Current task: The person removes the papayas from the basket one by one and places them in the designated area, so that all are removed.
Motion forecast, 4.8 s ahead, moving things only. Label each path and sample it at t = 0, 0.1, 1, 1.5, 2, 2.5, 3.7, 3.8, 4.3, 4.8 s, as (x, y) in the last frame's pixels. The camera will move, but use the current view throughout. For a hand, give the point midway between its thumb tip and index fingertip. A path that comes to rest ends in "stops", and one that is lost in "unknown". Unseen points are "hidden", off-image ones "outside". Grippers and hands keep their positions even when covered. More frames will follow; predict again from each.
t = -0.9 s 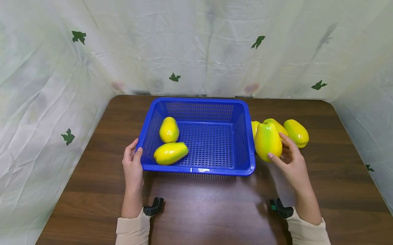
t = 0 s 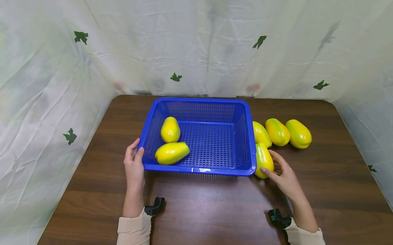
right hand: (260, 159) (259, 159) (264, 154) (268, 145) (261, 130) (240, 118) (183, 119) (182, 121) (177, 129) (173, 139)

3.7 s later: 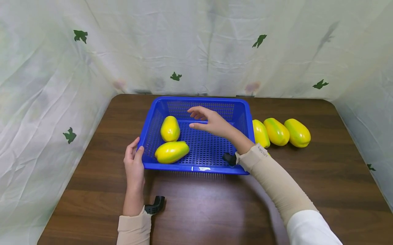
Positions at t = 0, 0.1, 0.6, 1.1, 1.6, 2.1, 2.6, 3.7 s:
yellow-green papaya: (172, 152) (172, 152) (172, 152) (172, 152) (171, 152) (172, 153) (174, 149) (184, 125)
right hand: (183, 118) (181, 120) (177, 128) (173, 138) (171, 146) (169, 149) (172, 145) (185, 123)

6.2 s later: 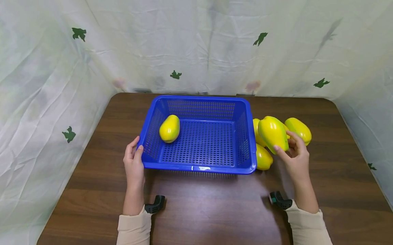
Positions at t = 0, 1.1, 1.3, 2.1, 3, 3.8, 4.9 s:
yellow-green papaya: (274, 135) (281, 157) stops
right hand: (275, 139) (282, 159) (281, 162) (283, 159) (279, 139) (259, 120) (206, 106)

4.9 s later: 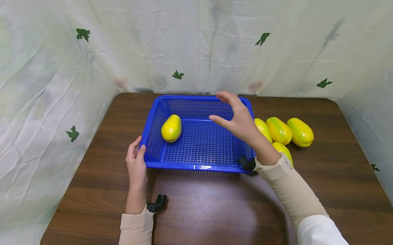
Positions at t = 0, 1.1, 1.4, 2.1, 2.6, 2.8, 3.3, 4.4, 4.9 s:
yellow-green papaya: (171, 129) (171, 129) (171, 129) (171, 129) (170, 130) (172, 134) (174, 134) (175, 126) (181, 120)
right hand: (207, 106) (174, 117) (171, 120) (167, 128) (162, 132) (160, 134) (163, 134) (167, 125) (173, 120)

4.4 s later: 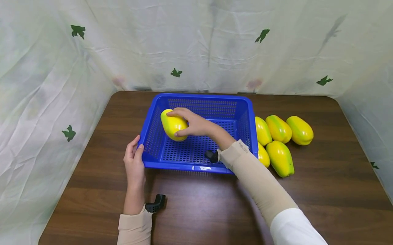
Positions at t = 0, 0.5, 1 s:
yellow-green papaya: (174, 125) (180, 119) (193, 110)
right hand: (166, 124) (172, 119) (186, 111)

